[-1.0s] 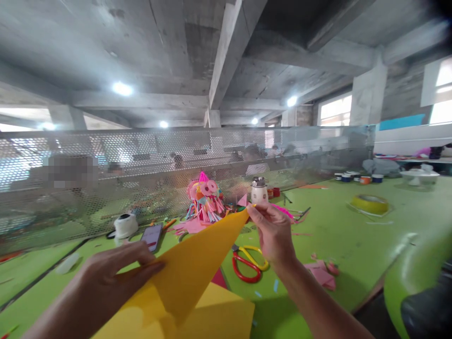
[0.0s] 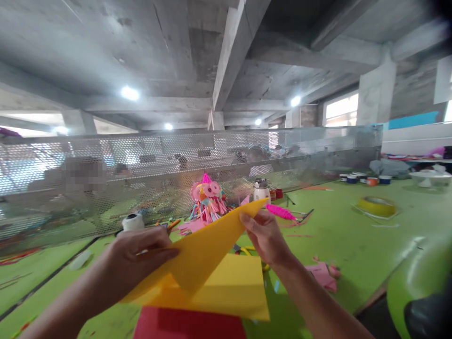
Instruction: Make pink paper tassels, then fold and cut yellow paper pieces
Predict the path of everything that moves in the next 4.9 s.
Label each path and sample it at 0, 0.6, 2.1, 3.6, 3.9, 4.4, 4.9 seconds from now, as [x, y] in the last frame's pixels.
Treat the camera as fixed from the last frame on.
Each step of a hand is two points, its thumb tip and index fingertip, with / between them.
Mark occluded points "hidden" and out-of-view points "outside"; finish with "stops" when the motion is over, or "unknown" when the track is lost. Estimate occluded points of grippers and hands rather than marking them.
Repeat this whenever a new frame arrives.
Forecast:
yellow paper sheet: [198, 254] [181, 273] [161, 284] [171, 315] [172, 309] [168, 325] [159, 307]
red and yellow scissors: [246, 250] [246, 250] [232, 278] [254, 276] [261, 270] [259, 255] [214, 306]
left hand: [172, 250]/[162, 263] [175, 237]/[167, 241] [138, 249]/[145, 243] [167, 267]/[167, 259] [165, 265]/[163, 259] [162, 276]/[159, 271] [146, 264]/[147, 255]
right hand: [244, 214]/[240, 213] [234, 221]/[232, 235] [230, 251]/[243, 264] [253, 262]/[254, 263] [277, 279]/[259, 248] [272, 261]/[260, 241] [238, 298]/[217, 286]

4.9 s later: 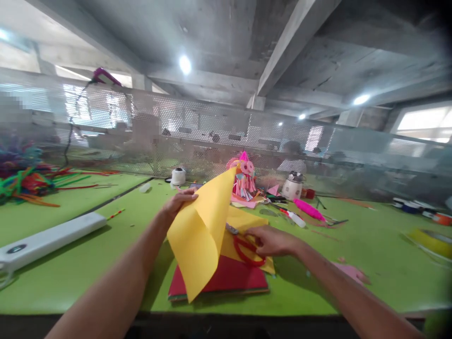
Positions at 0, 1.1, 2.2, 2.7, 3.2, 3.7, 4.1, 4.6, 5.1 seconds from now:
yellow paper sheet: [201, 231] [228, 257] [226, 253] [214, 255] [212, 228] [222, 219] [223, 222] [227, 224] [229, 226]
red and yellow scissors: [245, 245] hidden [257, 245] stops
left hand: [197, 199]/[197, 194] [233, 218]/[224, 219] [233, 218]/[223, 220] [226, 215]/[220, 216] [218, 198]/[215, 201] [216, 194]/[212, 199] [213, 198]/[210, 202] [213, 201]/[211, 207] [215, 204]/[211, 209]
right hand: [259, 252]/[242, 238] [256, 217]/[252, 214] [273, 202]/[270, 204] [270, 207]/[269, 207] [275, 203]/[274, 206] [286, 199]/[282, 207] [293, 198]/[289, 207] [296, 197]/[294, 199] [297, 197]/[295, 200]

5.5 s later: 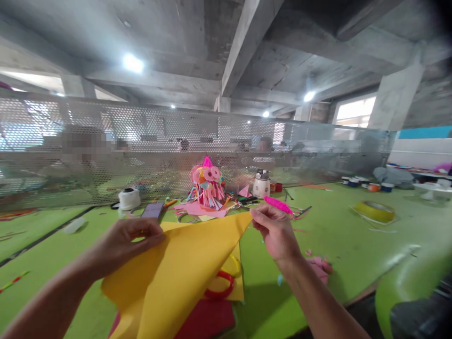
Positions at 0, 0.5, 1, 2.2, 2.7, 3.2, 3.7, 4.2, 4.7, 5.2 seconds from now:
yellow paper sheet: [173, 273] [168, 285] [90, 338] outside outside outside outside outside outside outside
left hand: [161, 237]/[158, 246] [163, 239]/[155, 248] [147, 244]/[141, 246] [134, 295]/[137, 299] [134, 296]/[139, 295] [138, 296]/[136, 290] [137, 302]/[142, 283] [137, 298]/[137, 291] [111, 283]/[103, 289] outside
right hand: [252, 211]/[255, 218] [250, 212]/[252, 218] [229, 229]/[235, 236] [223, 308]/[216, 305] [227, 335]/[206, 334] outside/[191, 333] outside [165, 316]/[147, 308] [160, 315]/[147, 309] [158, 311]/[153, 299]

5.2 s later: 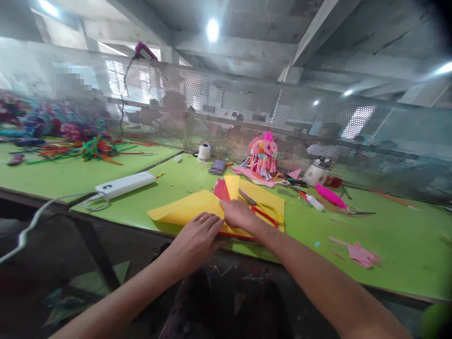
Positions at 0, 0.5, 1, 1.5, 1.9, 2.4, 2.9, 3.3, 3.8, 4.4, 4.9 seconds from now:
yellow paper sheet: [192, 208] [197, 209] [199, 210] [201, 209] [203, 209] [204, 211] [203, 211] [203, 211] [208, 211] [204, 211] [204, 212]
yellow paper sheet: [258, 199] [258, 199] [258, 199] [258, 199] [258, 199] [258, 199] [258, 199] [249, 198] [292, 207] [299, 207] [299, 207]
left hand: [223, 239]/[226, 226] [224, 247]/[221, 231] [224, 254]/[219, 240] [223, 252]/[218, 245] [221, 250]/[218, 242] [223, 254]/[219, 240] [220, 253]/[220, 235] [219, 255]/[218, 234] [218, 258]/[219, 233] stops
right hand: [227, 214]/[223, 208] [227, 209]/[222, 206] [227, 210]/[223, 208] [228, 231]/[224, 227] [232, 254]/[233, 235] [269, 248]/[268, 237] [268, 204]/[272, 196] [261, 191]/[264, 189] [314, 202]/[316, 206] [235, 225]/[238, 219] [222, 202]/[227, 202]

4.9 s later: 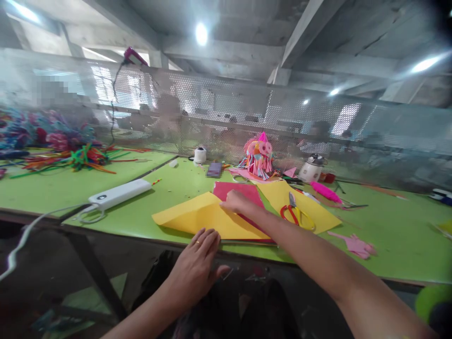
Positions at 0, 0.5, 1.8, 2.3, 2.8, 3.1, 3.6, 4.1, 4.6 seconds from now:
yellow paper sheet: [205, 217] [207, 216] [238, 201] [238, 202] [245, 205] [248, 207] [247, 207] [249, 207] [255, 213]
left hand: [225, 264]/[223, 238] [228, 267]/[225, 238] [256, 240]/[246, 225] [251, 243]/[238, 222] [246, 240]/[229, 225] [264, 255]/[249, 228] [229, 229]/[219, 212] [245, 231]/[238, 215] [248, 229]/[248, 232]
right hand: [222, 205]/[227, 205] [220, 205]/[228, 207] [255, 198]/[252, 192] [246, 239]/[242, 221] [250, 243]/[250, 227] [257, 244]/[253, 228] [257, 246]/[255, 228] [256, 246]/[253, 230] [306, 252]/[276, 230]

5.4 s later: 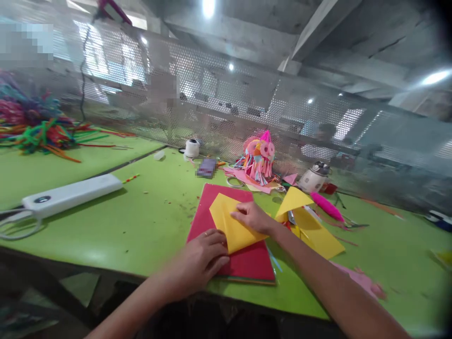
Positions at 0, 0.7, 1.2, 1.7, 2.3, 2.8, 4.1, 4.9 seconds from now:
yellow paper sheet: [233, 227] [231, 228] [232, 229] [233, 230] [232, 226] [233, 227] [238, 219] [238, 218]
left hand: [230, 257]/[233, 264] [228, 264]/[232, 264] [226, 267]/[228, 267] [227, 263]/[234, 262] [225, 261]/[230, 249] [227, 248]/[228, 258] [220, 234]/[221, 239] [226, 274]/[228, 250]
right hand: [232, 213]/[245, 219] [222, 218]/[230, 223] [221, 219]/[228, 222] [222, 219]/[228, 221] [222, 219]/[228, 220] [222, 219]/[227, 220] [226, 286]/[227, 246] [232, 294]/[230, 250]

